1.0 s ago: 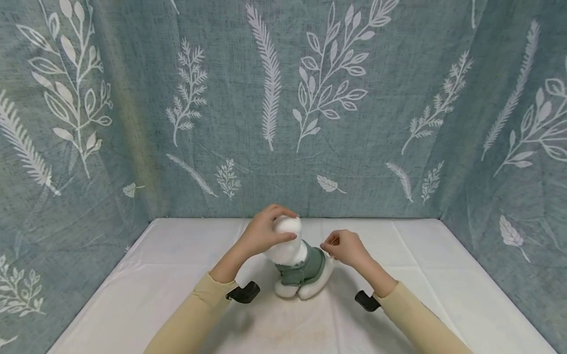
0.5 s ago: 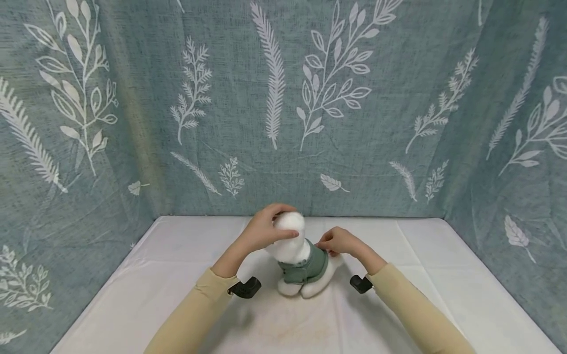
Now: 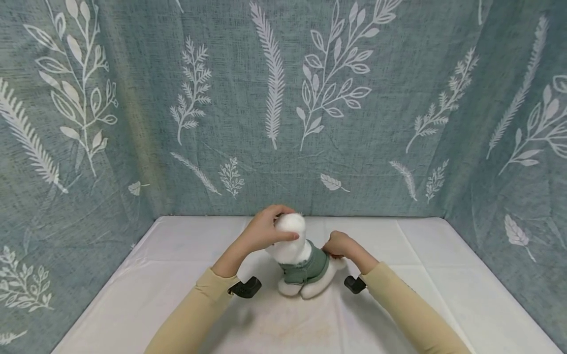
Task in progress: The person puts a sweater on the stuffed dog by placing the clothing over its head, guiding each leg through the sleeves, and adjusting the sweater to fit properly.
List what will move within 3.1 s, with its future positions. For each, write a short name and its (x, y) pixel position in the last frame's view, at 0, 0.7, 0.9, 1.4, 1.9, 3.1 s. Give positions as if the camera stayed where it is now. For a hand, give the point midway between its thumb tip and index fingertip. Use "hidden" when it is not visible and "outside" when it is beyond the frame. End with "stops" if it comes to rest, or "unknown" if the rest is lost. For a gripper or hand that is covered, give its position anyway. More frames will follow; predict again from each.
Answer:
white stuffed dog: (298, 255) (298, 256) (298, 256) (296, 254) (292, 249) (309, 248)
green dog sweater: (307, 265) (307, 268) (307, 267) (303, 271) (291, 272) (310, 265)
left hand: (286, 222) (287, 223) (287, 222) (270, 211) (268, 216) (283, 234)
right hand: (314, 249) (301, 246) (303, 244) (292, 235) (279, 239) (312, 234)

